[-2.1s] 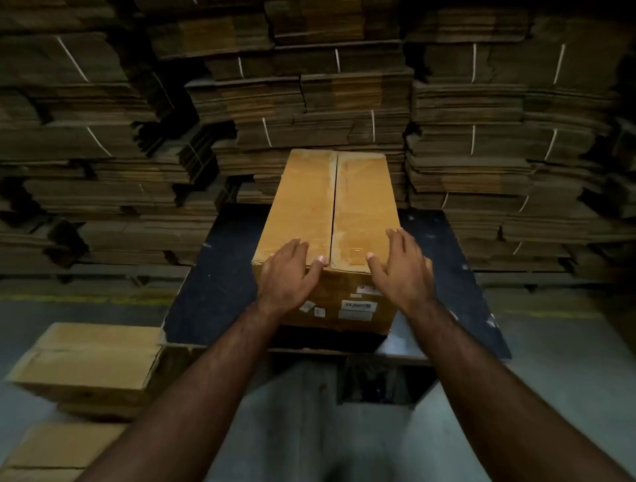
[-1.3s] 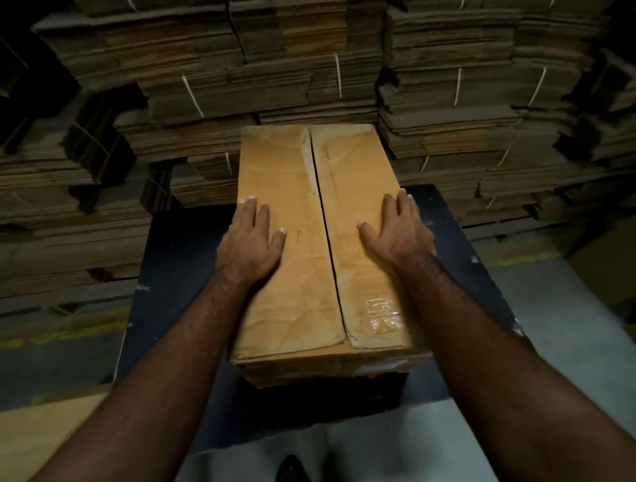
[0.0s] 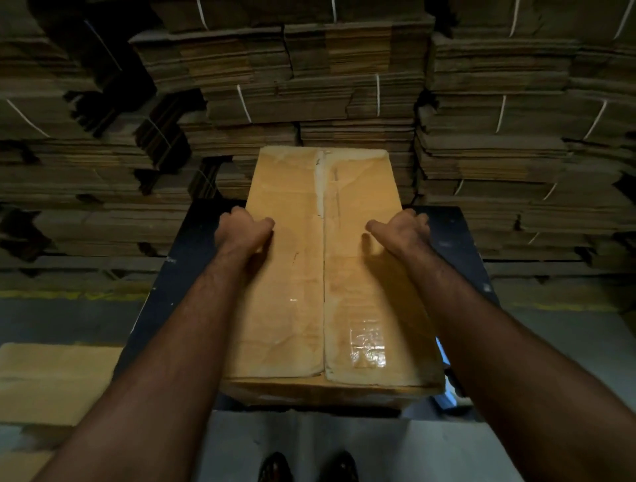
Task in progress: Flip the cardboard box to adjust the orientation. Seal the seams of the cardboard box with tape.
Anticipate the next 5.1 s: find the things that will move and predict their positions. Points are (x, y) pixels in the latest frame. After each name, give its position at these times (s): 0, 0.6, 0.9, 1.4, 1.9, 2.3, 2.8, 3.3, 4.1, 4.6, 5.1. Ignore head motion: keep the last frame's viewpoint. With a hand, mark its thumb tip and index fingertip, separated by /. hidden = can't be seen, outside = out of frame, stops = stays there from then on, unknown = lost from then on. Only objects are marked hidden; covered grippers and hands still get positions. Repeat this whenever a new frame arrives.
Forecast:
brown boAt cardboard box: (326, 273) (300, 264) (302, 263) (304, 254) (310, 258) (300, 262) (284, 255) (284, 254) (271, 260) (307, 266) (307, 266)
blue tape dispenser with clear tape roll: (449, 386) (449, 386) (449, 386) (449, 386) (449, 386) (449, 386) (449, 386) (452, 367) (604, 261) (214, 282) (100, 324)
left hand: (272, 217)/(246, 218) (254, 290)/(251, 288) (230, 273)/(224, 281) (244, 256)/(235, 234) (222, 245)/(216, 217) (222, 245)/(216, 218) (248, 237)/(229, 225) (418, 294)/(401, 258) (412, 261)/(404, 258) (208, 177)/(240, 225) (160, 223)/(176, 251)
right hand: (368, 222)/(404, 215) (288, 194)/(302, 170) (296, 210)/(307, 186) (292, 259)/(319, 244) (236, 249)/(258, 224) (321, 241)/(344, 220) (448, 233)/(450, 235) (431, 369)/(458, 361) (582, 224)/(571, 234) (274, 233)/(281, 242) (184, 273)/(192, 274)

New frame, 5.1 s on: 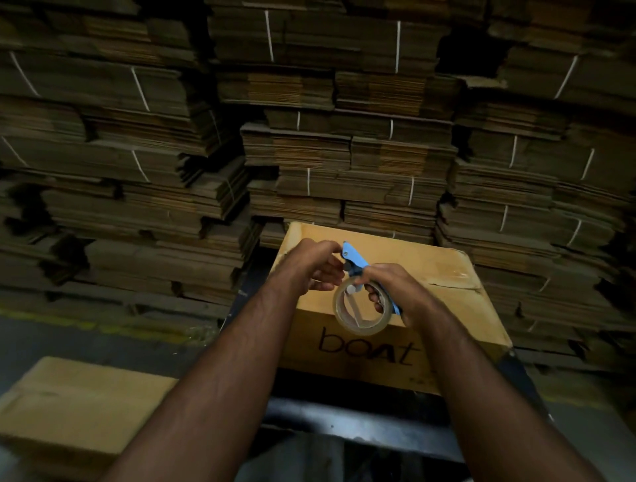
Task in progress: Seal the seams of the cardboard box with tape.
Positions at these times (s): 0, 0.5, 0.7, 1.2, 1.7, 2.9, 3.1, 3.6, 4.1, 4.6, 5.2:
brown boAt cardboard box: (383, 316) (383, 316) (383, 316) (383, 316) (383, 316) (372, 298) stops
blue tape dispenser with clear tape roll: (364, 290) (367, 255) (363, 245) (365, 243) (329, 243) (314, 251) (316, 252) (316, 254) (316, 248) (331, 253) (364, 257)
left hand: (339, 249)/(342, 269) (340, 239)/(338, 244) (327, 229)/(327, 231) (292, 230)/(293, 234) (268, 238)/(269, 246) (268, 254)/(261, 255) (269, 251)/(253, 244) (287, 259)/(280, 247) (295, 263)/(289, 239) (307, 265)/(292, 243) (307, 265)/(296, 243)
right hand: (357, 282)/(356, 284) (354, 265)/(365, 241) (352, 258)/(358, 226) (359, 253)/(353, 226) (323, 252)/(319, 230) (309, 262)/(305, 235) (310, 261)/(306, 236) (310, 263)/(308, 240) (313, 257)/(305, 238) (325, 263)/(318, 245) (358, 266)/(351, 249)

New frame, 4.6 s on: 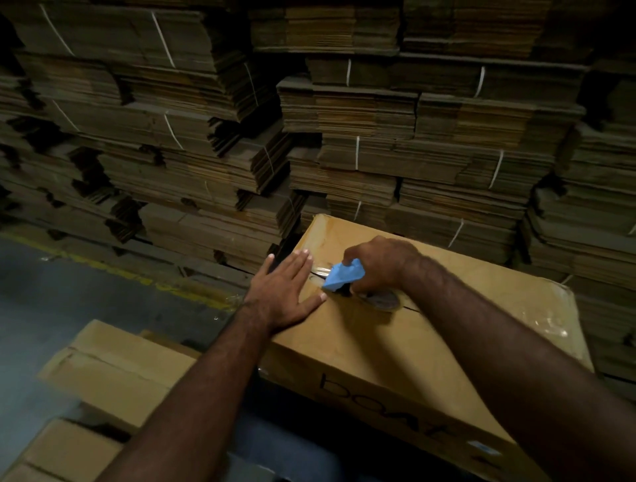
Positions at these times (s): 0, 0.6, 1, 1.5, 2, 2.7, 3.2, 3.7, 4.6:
brown boAt cardboard box: (417, 343) (418, 342) (412, 338) (410, 339) (405, 339) (395, 333) (400, 337) (396, 336) (392, 331)
blue tape dispenser with clear tape roll: (358, 282) (404, 295) (398, 299) (413, 299) (436, 314) (422, 307) (475, 327) (472, 327) (487, 324)
left hand: (324, 291)/(311, 253) (326, 288)/(316, 253) (376, 318)/(362, 276) (337, 288)/(316, 256) (393, 335)/(372, 291) (333, 273)/(301, 249) (344, 286)/(314, 252) (426, 341)/(398, 292) (354, 274)/(299, 249)
right hand: (349, 291)/(345, 261) (394, 304)/(390, 271) (388, 307)/(383, 273) (399, 295)/(399, 276) (419, 312)/(418, 287) (405, 303)/(406, 281) (455, 324)/(454, 299) (455, 324)/(454, 300) (473, 320)/(470, 297)

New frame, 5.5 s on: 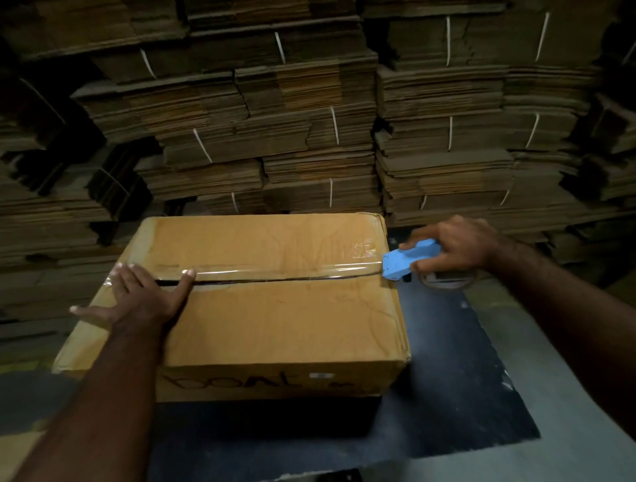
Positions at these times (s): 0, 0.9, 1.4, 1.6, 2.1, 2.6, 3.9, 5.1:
brown boAt cardboard box: (248, 303) (251, 306) (263, 306) (265, 304) (266, 300) (267, 301) (254, 298) (250, 306)
blue tape dispenser with clear tape roll: (422, 263) (430, 270) (435, 272) (441, 274) (459, 277) (436, 293) hidden (420, 370)
left hand: (197, 275)/(136, 270) (360, 271)/(341, 241) (410, 293)/(379, 253) (406, 292)/(378, 256) (406, 290)/(395, 258) (407, 299)/(402, 272) (390, 291)/(382, 261) (248, 295)/(248, 267)
right hand: (406, 263)/(401, 245) (417, 265)/(411, 249) (413, 266)/(413, 250) (426, 276)/(423, 252) (450, 282)/(441, 257) (424, 304)/(425, 277) (396, 258)/(374, 267) (265, 297)/(276, 269)

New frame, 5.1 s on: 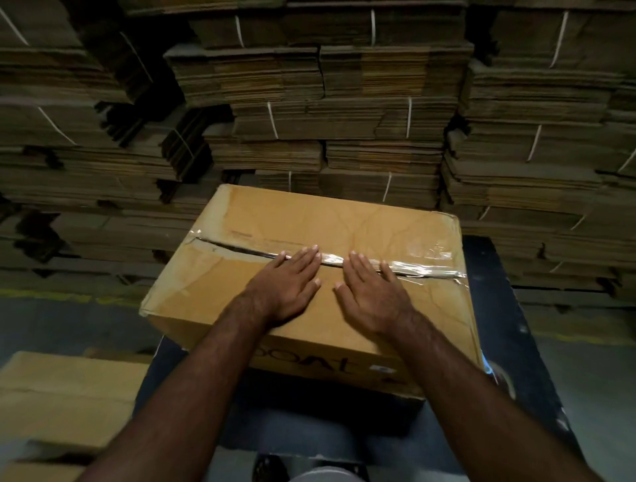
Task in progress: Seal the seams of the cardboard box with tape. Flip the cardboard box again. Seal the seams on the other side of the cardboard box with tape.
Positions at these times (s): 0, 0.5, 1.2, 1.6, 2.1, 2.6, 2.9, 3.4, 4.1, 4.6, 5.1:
brown boAt cardboard box: (318, 288) (328, 286) (336, 286) (344, 283) (319, 281) (324, 275) (337, 274) (348, 278) (324, 270) (327, 279) (329, 284)
blue tape dispenser with clear tape roll: (496, 376) (496, 376) (496, 376) (496, 376) (496, 376) (496, 376) (496, 376) (496, 376) (489, 371) (512, 400) outside
left hand: (319, 277)/(320, 250) (276, 270)/(279, 241) (196, 241)/(192, 214) (189, 237)/(198, 228) (266, 333)/(258, 289) (274, 286)/(243, 268) (298, 253)/(276, 235) (331, 335)/(297, 299) (302, 316)/(271, 280) (309, 334)/(282, 314) outside
right hand: (337, 282)/(346, 256) (279, 270)/(295, 246) (212, 266)/(226, 234) (188, 250)/(197, 219) (329, 209)/(353, 201) (375, 227)/(391, 210) (396, 261)/(410, 260) (429, 327)/(448, 293) (462, 382)/(487, 362) (506, 403)/(507, 378) outside

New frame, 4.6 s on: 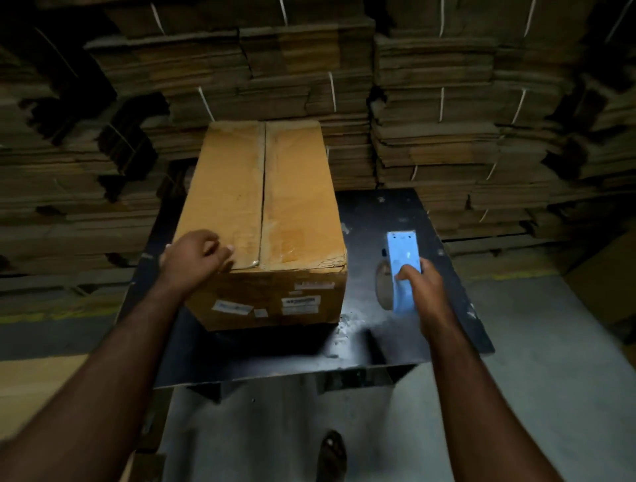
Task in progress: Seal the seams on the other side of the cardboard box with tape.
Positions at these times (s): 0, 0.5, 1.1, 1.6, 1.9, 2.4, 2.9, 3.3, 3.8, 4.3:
blue tape dispenser with clear tape roll: (399, 270) (141, 458) outside (147, 291) (208, 239) (212, 259) (175, 261) (167, 259) (166, 263) (157, 265)
left hand: (236, 243)/(218, 242) (154, 300)/(193, 340) (105, 329)/(115, 345) (162, 229)/(168, 235) (159, 213)/(163, 223) (146, 259)/(151, 270) (140, 261)/(142, 276) (154, 266)/(153, 281) (137, 279)/(123, 265) (172, 302)/(157, 262)
right hand: (397, 274)/(402, 263) (222, 383)/(208, 333) (137, 406)/(154, 345) (185, 286)/(190, 222) (218, 246)/(219, 196) (221, 274)/(222, 233) (183, 280)/(198, 239) (174, 280)/(192, 239) (167, 274)/(186, 235) (170, 275)/(183, 239)

